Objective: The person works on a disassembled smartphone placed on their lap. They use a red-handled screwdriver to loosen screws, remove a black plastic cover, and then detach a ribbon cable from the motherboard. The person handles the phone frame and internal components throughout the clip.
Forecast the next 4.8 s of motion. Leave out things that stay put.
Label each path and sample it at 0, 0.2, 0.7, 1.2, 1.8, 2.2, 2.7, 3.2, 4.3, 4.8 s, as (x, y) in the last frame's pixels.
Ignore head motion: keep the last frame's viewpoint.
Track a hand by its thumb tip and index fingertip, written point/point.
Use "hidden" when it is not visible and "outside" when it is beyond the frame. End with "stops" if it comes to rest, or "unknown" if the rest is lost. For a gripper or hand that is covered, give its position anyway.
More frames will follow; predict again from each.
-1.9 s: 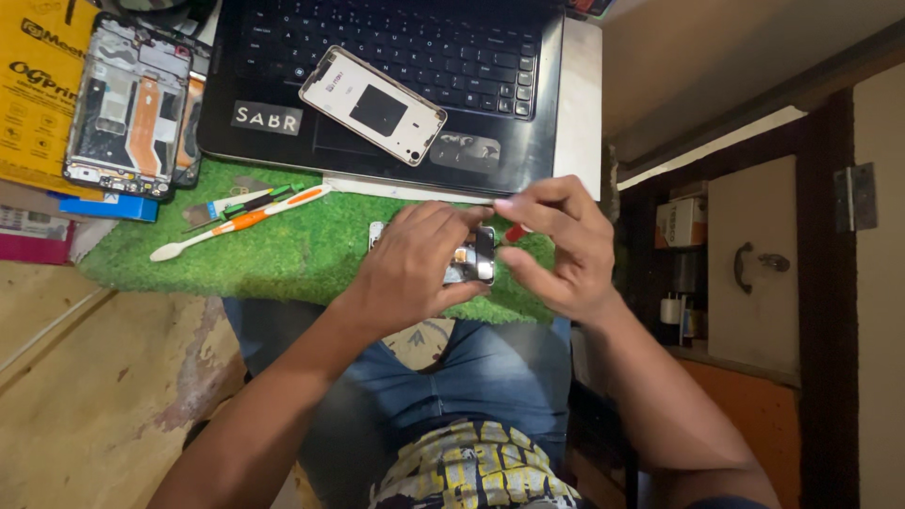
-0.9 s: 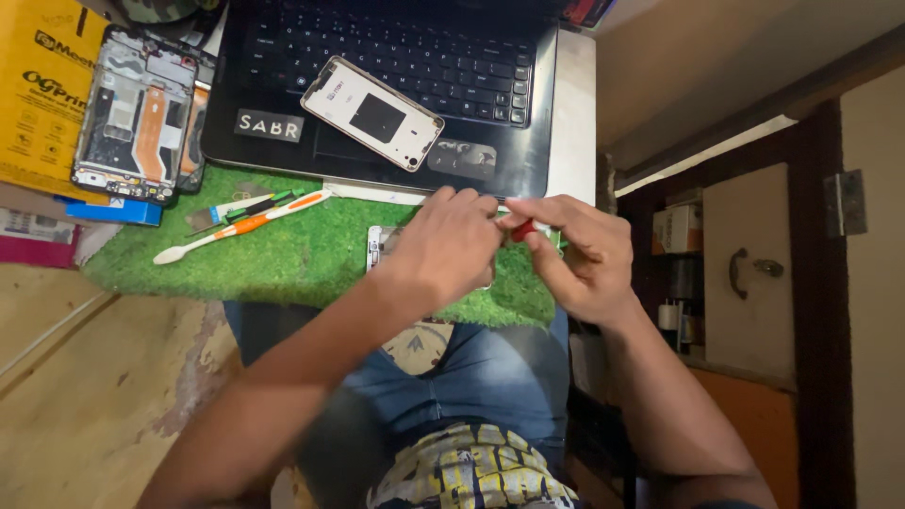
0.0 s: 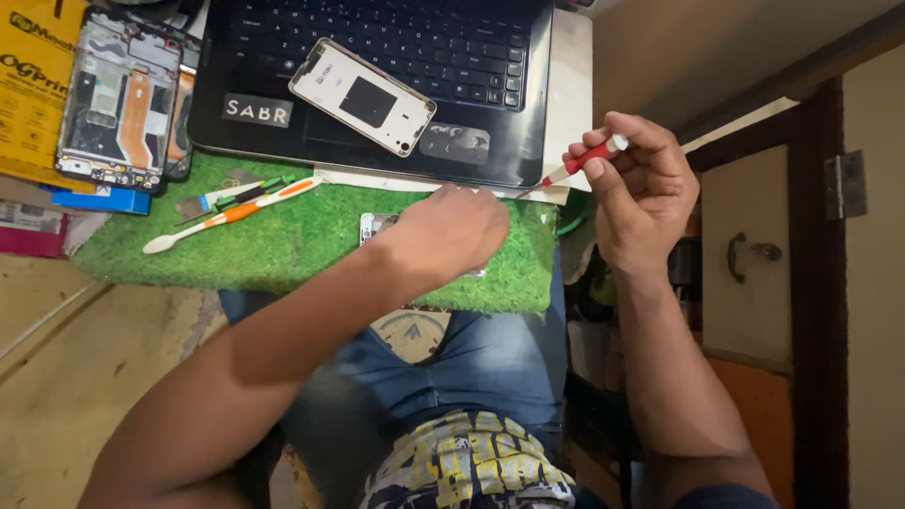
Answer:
red and white screwdriver: (577, 163) (579, 163) (575, 164) (587, 233) (558, 283) (522, 253) (515, 216) (507, 237) stops
left hand: (486, 239)/(487, 225) (480, 259)/(484, 227) (396, 107)/(394, 96) (503, 262)/(503, 198) (504, 249)/(511, 240) (467, 199)/(475, 194) (468, 251)/(445, 236) (470, 287)/(469, 227) (472, 287)/(465, 237) (474, 267)/(474, 238)
right hand: (594, 159)/(614, 122) (596, 157)/(617, 121) (586, 158)/(610, 118) (612, 200)/(599, 166) (569, 290)/(577, 248) (530, 253)/(521, 233) (522, 212)/(515, 188) (518, 250)/(499, 222) (512, 244)/(499, 213) (499, 251)/(495, 212)

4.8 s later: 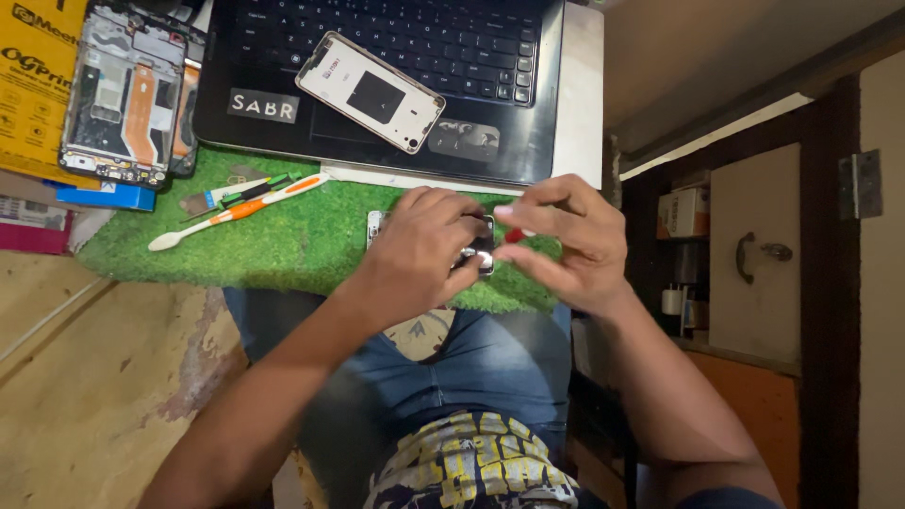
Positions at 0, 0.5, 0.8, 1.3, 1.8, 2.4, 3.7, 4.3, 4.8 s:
red and white screwdriver: (512, 235) (508, 237) (510, 234) (515, 234) (519, 230) (530, 221) (565, 182) (527, 225) (524, 231)
left hand: (480, 265)/(482, 236) (481, 262)/(486, 229) (484, 264)/(484, 236) (492, 259)/(500, 234) (483, 265)/(486, 238) (483, 256)/(473, 242) (400, 130)/(394, 119) (458, 267)/(449, 227) (459, 286)/(448, 221)
right hand: (507, 250)/(504, 210) (499, 256)/(494, 210) (503, 250)/(502, 211) (499, 245)/(501, 207) (514, 243)/(517, 204) (540, 227)/(531, 201) (575, 185)/(583, 150) (527, 228)/(522, 194) (527, 231)/(524, 198)

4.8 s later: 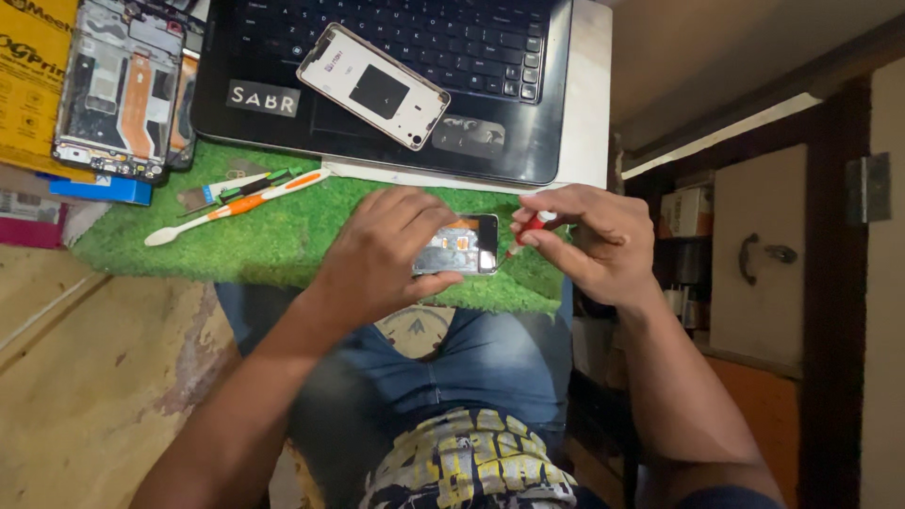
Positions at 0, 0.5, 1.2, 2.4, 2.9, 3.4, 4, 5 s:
red and white screwdriver: (527, 230) hidden hidden hidden (512, 261) (518, 264) (529, 267) (571, 229)
left hand: (461, 285)/(450, 219) (457, 284)/(448, 217) (454, 281)/(449, 220) (466, 283)/(472, 227) (467, 279)/(470, 224) (488, 278)/(484, 254) (487, 285)/(490, 253) (484, 268)/(486, 249)
right hand: (530, 230)/(528, 196) (525, 280)/(501, 257) (498, 272)/(493, 242) (493, 284)/(491, 249) (514, 266)/(508, 232) (515, 279)/(510, 247) (532, 275)/(526, 257) (597, 225)/(604, 208)

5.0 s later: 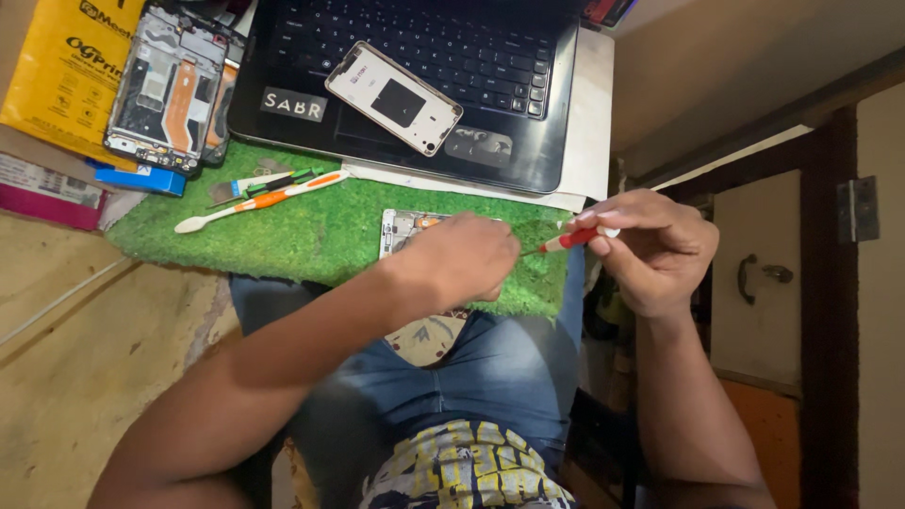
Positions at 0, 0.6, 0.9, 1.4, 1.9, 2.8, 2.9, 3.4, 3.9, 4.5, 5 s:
red and white screwdriver: (573, 238) (593, 194) (565, 205) hidden hidden hidden hidden hidden hidden (598, 226) (589, 219)
small black plastic cover: (492, 247) (492, 247) (492, 247) (492, 247) (491, 263) (512, 250) (515, 241) (488, 253) (485, 255) (484, 251) (384, 162)
left hand: (488, 278)/(491, 260) (394, 103)/(393, 95) (393, 102)/(391, 100) (451, 249)/(440, 203) (480, 290)/(462, 215) (480, 288)/(466, 214) (480, 289)/(466, 214) (493, 271)/(486, 241) (469, 266)/(472, 249) (464, 258)/(466, 247) (377, 205)/(379, 190)
right hand: (597, 235)/(603, 218) (613, 189)/(630, 167) (588, 196)/(594, 173) (519, 270)/(489, 244) (499, 254)/(485, 251) (541, 248)/(522, 241) (531, 246)/(529, 239) (506, 263)/(515, 254) (519, 262)/(522, 252) (591, 243)/(594, 194) (599, 217)/(616, 182)

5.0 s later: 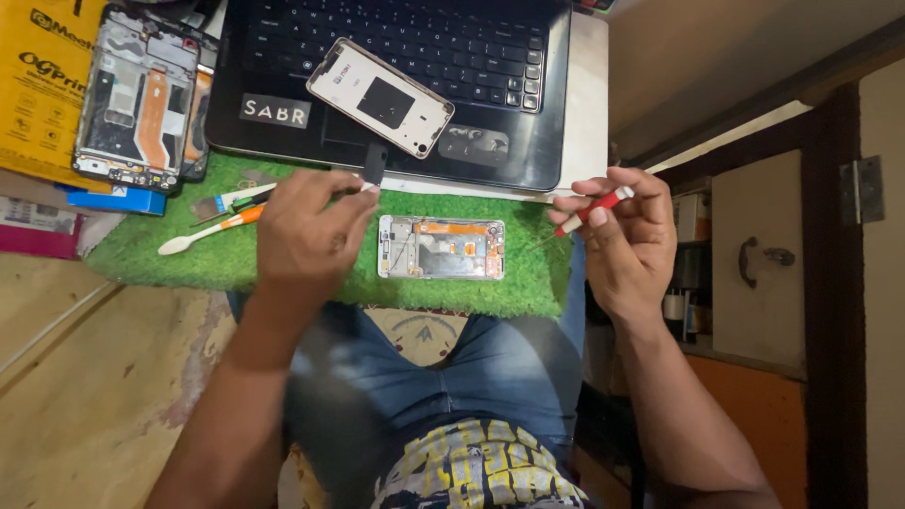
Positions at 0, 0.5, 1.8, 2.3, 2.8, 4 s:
red and white screwdriver: (588, 212) (592, 213) (577, 220) (571, 226) (533, 256) (530, 255)
small black plastic cover: (375, 164) (390, 201) (400, 195) stops
left hand: (369, 208)/(370, 193) (358, 222)/(368, 212) (395, 228)/(384, 227) (415, 223)/(408, 213) (431, 232)/(429, 226) (437, 221)/(437, 213)
right hand: (599, 209)/(615, 172) (601, 210)/(617, 173) (581, 217)/(593, 183) (577, 220)/(587, 184) (490, 300)/(502, 222) (486, 293)/(501, 228)

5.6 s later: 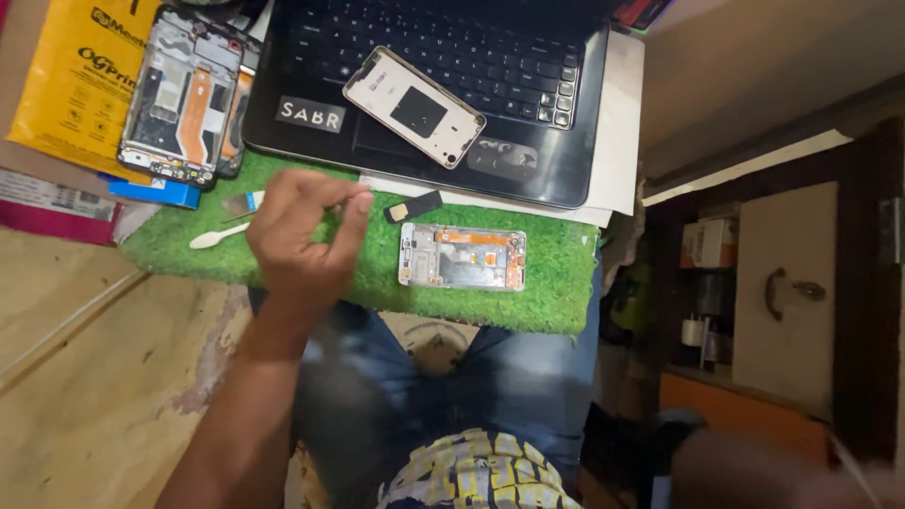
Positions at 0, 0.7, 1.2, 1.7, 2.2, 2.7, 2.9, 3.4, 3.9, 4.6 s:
left hand: (364, 192)/(358, 187) (453, 272)/(438, 227) (432, 250)/(433, 235) (436, 247)/(438, 233) (431, 241)/(439, 230) (425, 240)/(421, 211) (455, 299)/(450, 221) (467, 314)/(462, 228) stops

